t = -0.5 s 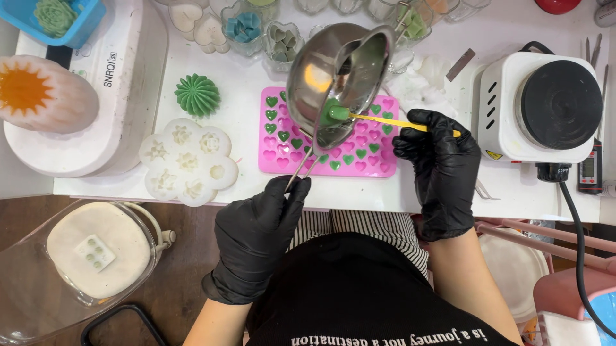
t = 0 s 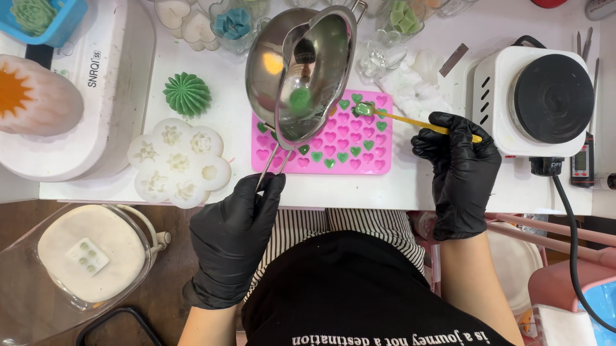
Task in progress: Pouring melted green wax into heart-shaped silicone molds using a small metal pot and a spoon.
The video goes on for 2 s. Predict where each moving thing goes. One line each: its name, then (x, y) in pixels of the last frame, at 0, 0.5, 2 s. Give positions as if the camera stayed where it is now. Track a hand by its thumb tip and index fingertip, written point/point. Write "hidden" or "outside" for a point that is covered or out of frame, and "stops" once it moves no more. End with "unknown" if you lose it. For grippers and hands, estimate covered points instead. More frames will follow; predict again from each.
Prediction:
small stainless steel melting pot: (300, 75) (302, 76) (337, 88)
left hand: (276, 186)/(264, 180) (275, 187)/(264, 181) (298, 192)/(289, 185)

